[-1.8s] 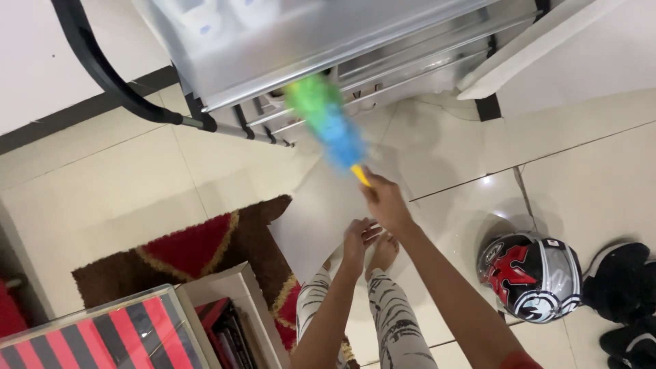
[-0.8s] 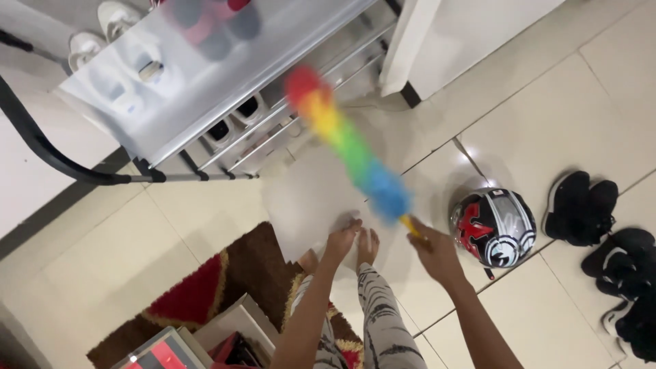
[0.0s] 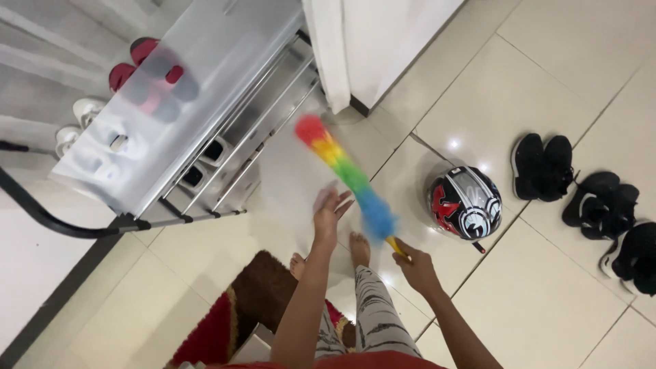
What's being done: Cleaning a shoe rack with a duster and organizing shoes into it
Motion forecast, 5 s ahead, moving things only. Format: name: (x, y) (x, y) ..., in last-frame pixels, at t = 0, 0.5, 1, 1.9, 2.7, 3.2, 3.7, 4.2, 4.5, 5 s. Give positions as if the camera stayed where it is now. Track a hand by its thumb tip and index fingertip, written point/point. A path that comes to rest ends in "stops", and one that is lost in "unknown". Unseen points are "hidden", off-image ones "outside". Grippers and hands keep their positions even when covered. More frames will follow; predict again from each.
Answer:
rainbow duster with yellow handle: (361, 193) (383, 248) (378, 193) (328, 156) (299, 116) (318, 124) (335, 146) (352, 113) (325, 119) (340, 108)
translucent plastic sheet: (302, 174) (280, 160) (287, 160) (274, 174) (251, 151) (243, 142) (233, 129) (240, 123) stops
left hand: (334, 192)/(337, 184) (325, 171)/(330, 160) (315, 179)/(315, 166) (276, 258)/(273, 251) (263, 199)/(273, 196) (250, 191)/(251, 188) (227, 169)/(227, 166) (230, 164)/(230, 161) (240, 163)/(243, 158) (239, 165)/(241, 163)
right hand: (393, 254)/(396, 236) (406, 279)/(406, 266) (401, 241)/(401, 228) (349, 205)/(348, 204) (320, 153)/(320, 155) (339, 165)/(341, 162) (359, 201)/(363, 196) (362, 167)/(360, 165) (343, 172)/(344, 167) (346, 158)/(348, 155)

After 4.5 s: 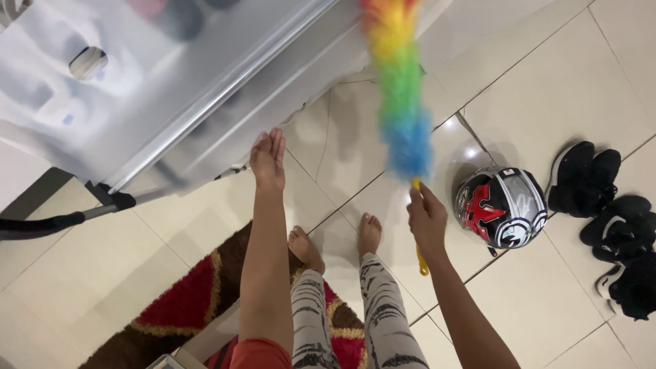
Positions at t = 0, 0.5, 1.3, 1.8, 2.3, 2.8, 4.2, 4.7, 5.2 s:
rainbow duster with yellow handle: (403, 113) (431, 102) (405, 137) (391, 140) (381, 120) (367, 101) (234, 197) outside outside
translucent plastic sheet: (282, 87) (282, 89) (246, 103) (239, 108) (242, 109) (239, 106) (259, 58) stops
left hand: (265, 137)/(267, 130) (262, 139)/(265, 136) (246, 138)/(244, 130) (248, 131)/(248, 123) (267, 118)/(271, 120) (253, 127)/(253, 123) (219, 212)/(231, 207) (211, 335)/(219, 321) outside
right hand: (413, 192)/(410, 182) (420, 175)/(419, 167) (407, 179)/(404, 178) (402, 177)/(405, 170) (395, 135)/(396, 125) (390, 121)/(393, 111) (346, 239)/(345, 218) (363, 324)/(361, 297) outside

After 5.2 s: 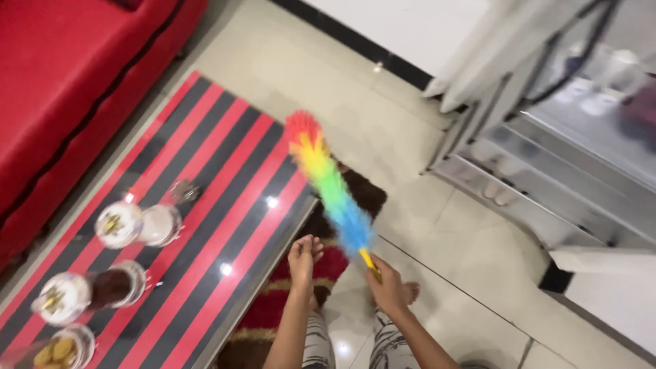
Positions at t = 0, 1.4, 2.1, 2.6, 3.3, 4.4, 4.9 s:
rainbow duster with yellow handle: (336, 201) (249, 212) (311, 289) hidden hidden hidden hidden
left hand: (306, 236)/(312, 235) (279, 258)/(287, 257) outside outside outside outside outside
right hand: (368, 268)/(371, 252) (308, 264)/(314, 253) outside outside outside outside outside

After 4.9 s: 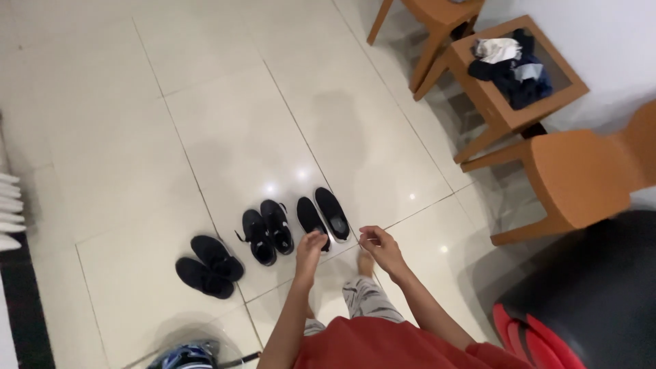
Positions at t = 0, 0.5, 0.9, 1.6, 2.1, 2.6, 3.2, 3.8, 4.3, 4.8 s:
black slip-on shoe with white sole: (312, 220) (312, 220) (312, 220) (312, 220) (312, 222) (311, 218) (306, 213) (281, 214) (252, 244) (239, 300)
black slip-on shoe with white sole: (332, 213) (332, 213) (332, 213) (332, 213) (334, 210) (333, 207) (330, 202) (309, 195) (281, 214) (252, 255)
left hand: (324, 235)/(320, 232) (323, 217)/(313, 218) (326, 227)/(314, 226) (323, 235)/(314, 236) (316, 242)/(308, 242) (315, 244)/(306, 233) (310, 241)/(300, 230) (294, 246)/(277, 236) (278, 279)/(253, 270) (286, 315)/(257, 322)
right hand: (362, 239)/(359, 231) (351, 205)/(352, 197) (346, 211)/(348, 204) (345, 227)/(347, 220) (347, 226)/(352, 217) (350, 223)/(347, 213) (348, 220)/(344, 210) (335, 210)/(327, 200) (316, 221)/(304, 212) (292, 243)/(274, 242)

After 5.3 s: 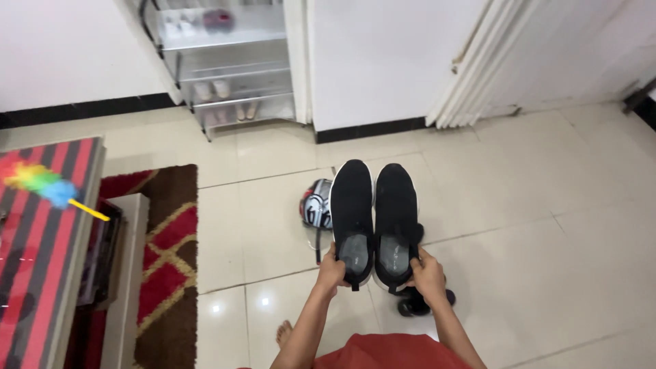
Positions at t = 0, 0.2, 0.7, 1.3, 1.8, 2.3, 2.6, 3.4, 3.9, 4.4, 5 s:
black slip-on shoe with white sole: (353, 222) (311, 218) (247, 208) (218, 173) (222, 137) (225, 105) (228, 94) (248, 76) (255, 74) (259, 71) (262, 65)
black slip-on shoe with white sole: (396, 225) (350, 219) (281, 202) (248, 161) (244, 122) (244, 94) (247, 88) (266, 71) (274, 70) (279, 70) (282, 62)
left hand: (340, 264)/(333, 240) (298, 260)/(293, 237) (237, 250)/(231, 230) (212, 204)/(208, 191) (215, 160)/(213, 152) (211, 122)/(216, 115) (215, 104)/(223, 102) (238, 83)/(243, 81) (247, 79)/(251, 76) (249, 68)/(253, 64) (253, 57)/(258, 52)
right hand: (414, 259)/(414, 242) (367, 249)/(370, 234) (298, 228)/(298, 215) (265, 178)/(265, 170) (258, 134)/(258, 128) (253, 106)/(253, 102) (256, 98)/(257, 98) (274, 78)/(274, 79) (283, 74)/(283, 74) (289, 69)/(289, 68) (292, 56)/(294, 54)

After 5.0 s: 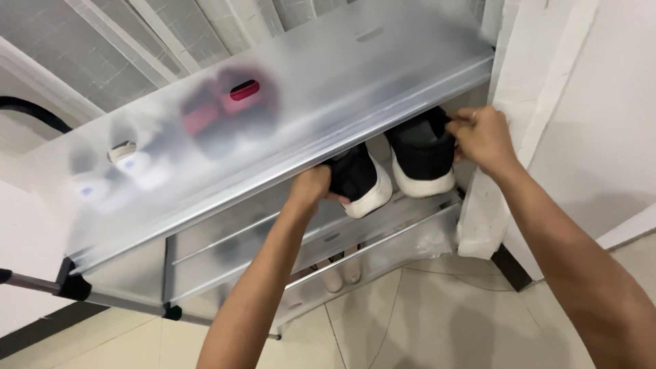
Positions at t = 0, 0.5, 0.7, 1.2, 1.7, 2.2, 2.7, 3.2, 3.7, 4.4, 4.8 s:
black slip-on shoe with white sole: (359, 179) (378, 174) (383, 175) (371, 187) (371, 187) (371, 187) (371, 187) hidden hidden hidden hidden
left hand: (329, 168)/(333, 149) (357, 159)/(351, 144) (361, 154)/(359, 136) (396, 183)/(370, 160) (522, 133)/(487, 108) unknown
right hand: (451, 125)/(447, 117) (447, 117)/(440, 112) (445, 113)/(444, 116) (478, 125)/(474, 134) outside/(655, 182) unknown

